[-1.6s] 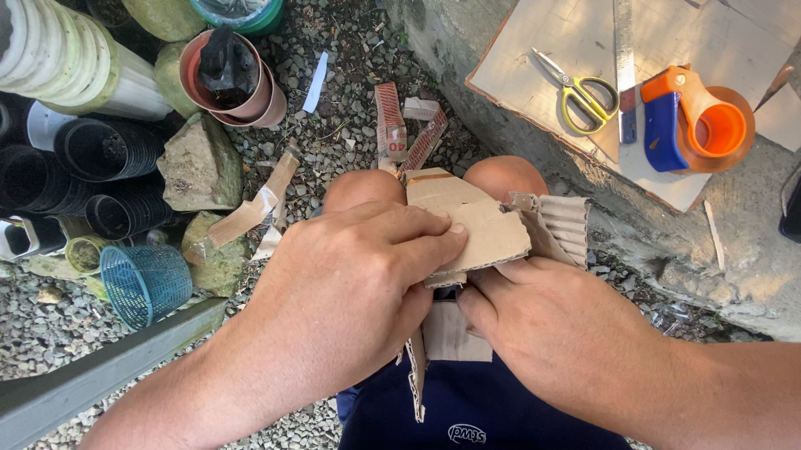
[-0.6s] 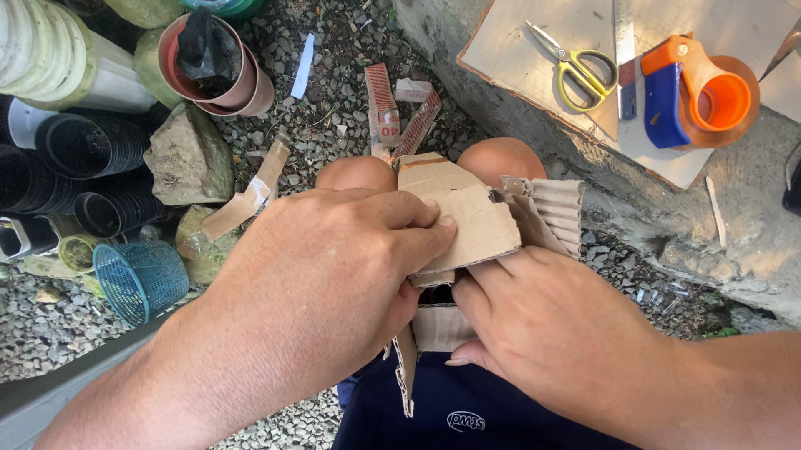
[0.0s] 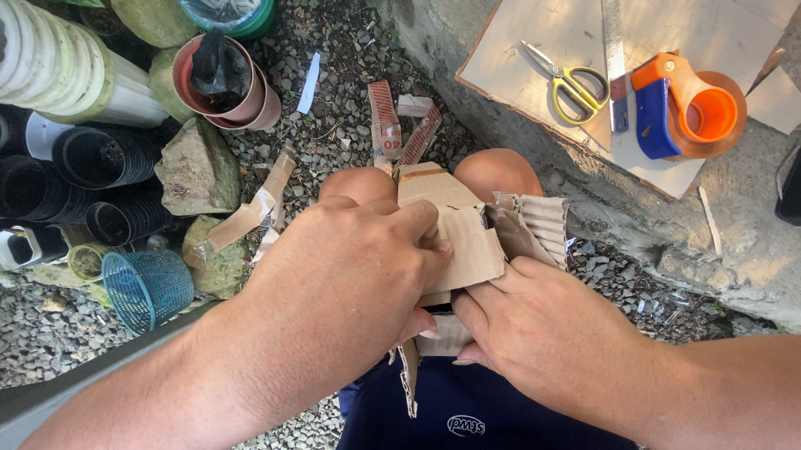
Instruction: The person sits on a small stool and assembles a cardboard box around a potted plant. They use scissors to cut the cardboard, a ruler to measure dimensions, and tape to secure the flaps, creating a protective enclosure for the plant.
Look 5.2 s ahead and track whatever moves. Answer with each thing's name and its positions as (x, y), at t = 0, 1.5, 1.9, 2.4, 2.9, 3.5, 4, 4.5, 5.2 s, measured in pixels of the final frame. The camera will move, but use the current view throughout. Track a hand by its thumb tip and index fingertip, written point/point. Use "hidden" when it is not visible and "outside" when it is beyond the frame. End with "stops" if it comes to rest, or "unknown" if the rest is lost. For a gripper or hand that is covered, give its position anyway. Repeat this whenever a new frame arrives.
small brown cardboard box: (461, 256) (459, 252) (450, 274) (444, 276) (459, 267) (456, 258) (457, 255) (460, 256) (462, 270)
left hand: (423, 342)/(407, 281) (411, 309)/(392, 282) (413, 258)/(400, 226) (408, 246)/(415, 222) (415, 272)/(409, 229) (412, 348)/(394, 235) (397, 347)/(378, 237) (426, 363)/(385, 249) (448, 323)/(406, 275)
right hand: (465, 370)/(467, 305) (470, 361)/(461, 274) (479, 358)/(464, 285) (476, 327)/(474, 291) (467, 356)/(459, 313) (468, 362)/(433, 291) (470, 363)/(431, 288) (470, 345)/(432, 280) (460, 247)/(448, 202)

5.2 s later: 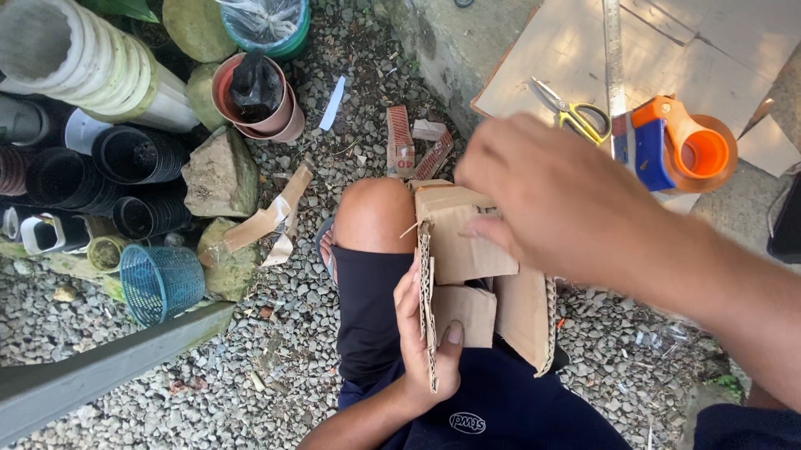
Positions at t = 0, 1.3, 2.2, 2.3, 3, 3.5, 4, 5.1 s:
small brown cardboard box: (476, 273) (449, 204) (456, 240) (448, 241) (428, 235) (434, 244) (437, 244) (435, 236)
left hand: (459, 322)/(423, 272) (405, 204)/(418, 202) (407, 225)/(419, 213) (405, 226)/(417, 217) (395, 220)/(396, 205) (413, 248)/(410, 211) (420, 240)/(418, 206) (412, 217)/(417, 197)
right hand: (479, 243)/(470, 202) (495, 218)/(509, 208) (496, 253)/(506, 241) (483, 251)/(494, 242) (446, 232)/(450, 190) (456, 239)/(447, 201) (446, 222)/(435, 208) (441, 207)/(432, 196)

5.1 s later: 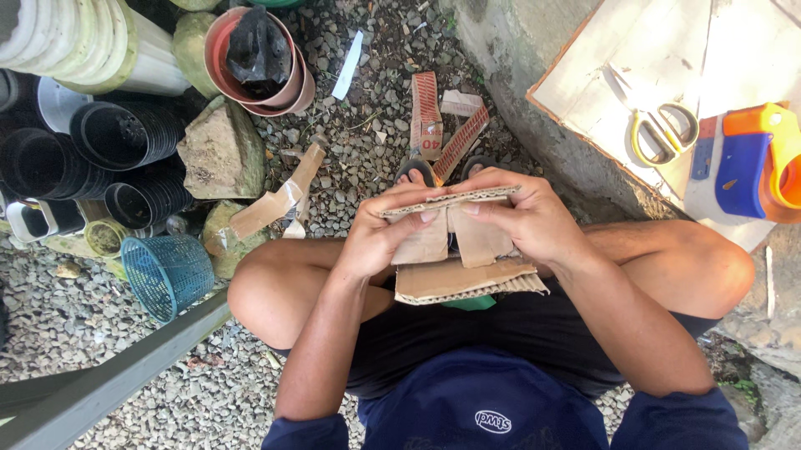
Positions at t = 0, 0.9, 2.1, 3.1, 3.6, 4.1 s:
steel ruler: (710, 103) (710, 103) (610, 223) (625, 231) (639, 249) (651, 246)
left hand: (431, 217)/(439, 193) (419, 204)/(424, 184) (422, 211)/(420, 193) (449, 225)/(443, 186) (449, 221)/(442, 192) (452, 219)/(444, 192)
right hand: (468, 209)/(459, 195) (608, 113)/(633, 88) (563, 238)/(581, 217) (546, 239)/(589, 229) (542, 246)/(604, 241) (559, 243)/(624, 240)

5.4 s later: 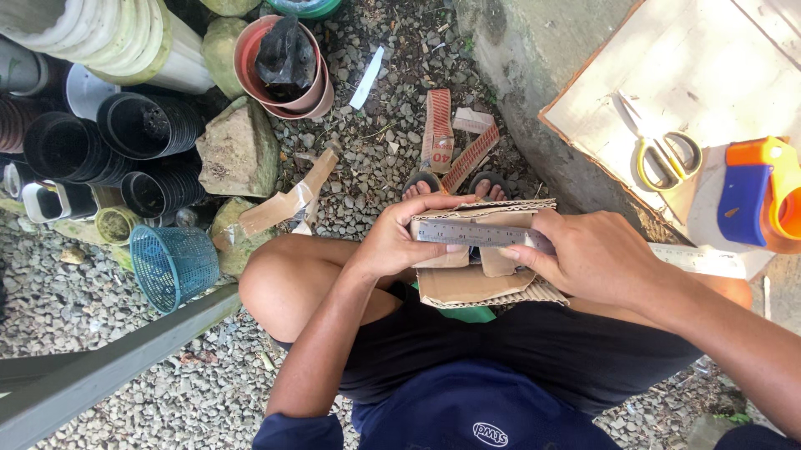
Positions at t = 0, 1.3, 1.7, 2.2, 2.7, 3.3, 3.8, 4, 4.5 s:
small brown cardboard box: (478, 254) (484, 257) (485, 257) (485, 253) (486, 249) (487, 251) (485, 249) (490, 254) (497, 254)
steel ruler: (578, 246) (582, 249) (585, 255) (592, 257) (612, 259) (626, 259) (654, 260) (654, 260) (664, 254)
left hand: (455, 249)/(464, 202) (456, 254)/(471, 200) (455, 251)/(470, 198) (458, 248)/(470, 200) (460, 247)/(471, 201) (460, 246)/(472, 200) (457, 245)/(472, 200) (467, 249)/(478, 201) (482, 242)/(492, 200)
right hand: (509, 255)/(541, 240) (502, 259)/(538, 253) (506, 262)/(546, 251) (518, 258)/(564, 257) (532, 261)/(581, 257) (544, 261)/(596, 256) (567, 258)/(616, 253) stops

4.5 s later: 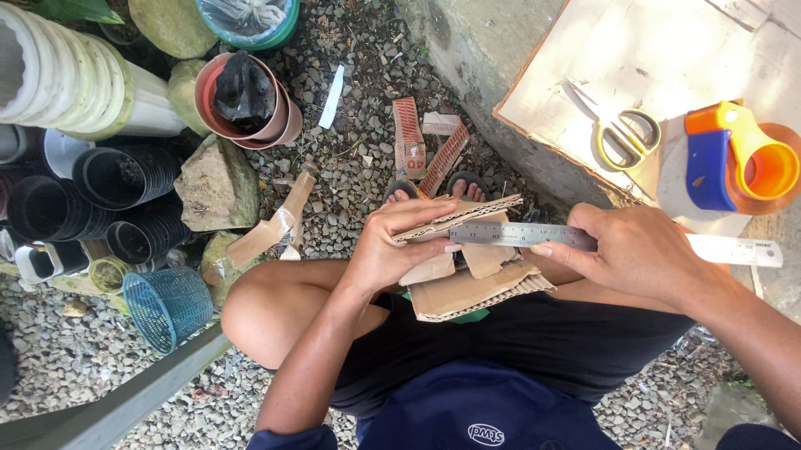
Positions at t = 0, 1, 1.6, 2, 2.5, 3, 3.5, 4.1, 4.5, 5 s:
small brown cardboard box: (466, 259) (460, 256) (459, 263) (460, 263) (457, 258) (456, 261) (456, 262) (461, 264) (454, 259) (595, 244)
steel ruler: (616, 243) (652, 238) (694, 123) (634, 114) stops
left hand: (450, 249)/(453, 207) (446, 245)/(448, 207) (443, 252)/(447, 212) (445, 253)/(449, 210) (416, 240)/(426, 216) (411, 249)/(427, 228) (396, 246)/(420, 230) (402, 258)/(421, 220) (410, 242)/(436, 206) (514, 205)/(587, 145)
right hand: (542, 253)/(584, 242) (572, 244)/(621, 238) (653, 119)/(690, 109) (532, 202)/(538, 158) (478, 227)/(470, 204) (483, 225)/(471, 209) (487, 223)/(471, 207) (492, 231)/(475, 215) (500, 226)/(481, 189) (716, 167)/(712, 117)

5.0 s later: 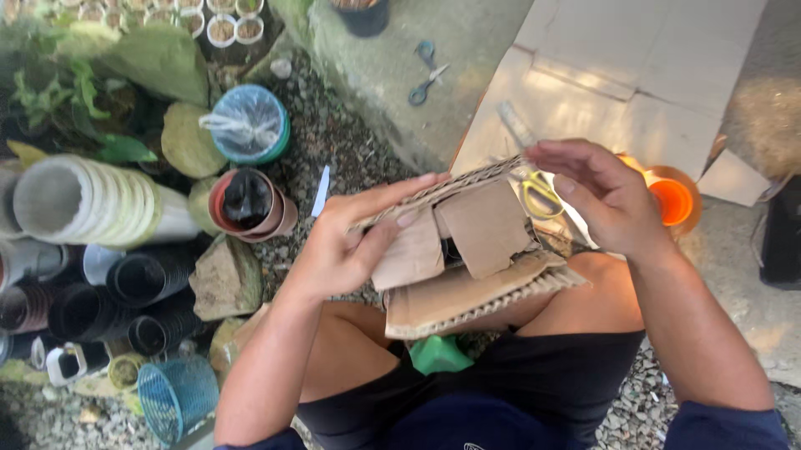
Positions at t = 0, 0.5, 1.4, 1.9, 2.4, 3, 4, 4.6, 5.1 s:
small brown cardboard box: (457, 244) (421, 151) (499, 167) (490, 166) (486, 171) (491, 173) (484, 181) (494, 176) (487, 180)
left hand: (398, 228)/(425, 180) (381, 122)/(385, 59) (463, 138)/(496, 97) (446, 142)/(486, 101) (447, 158)/(483, 114) (413, 256)/(449, 100) (486, 210)/(463, 104) (483, 208)/(462, 125) (481, 205)/(469, 128)
right hand: (554, 182)/(539, 150) (514, 205)/(496, 174) (537, 129)/(536, 83) (547, 123)/(546, 106) (538, 136)/(532, 114) (516, 135)/(520, 122) (520, 161)/(512, 137) (554, 178)/(499, 129) (546, 209)/(496, 165)

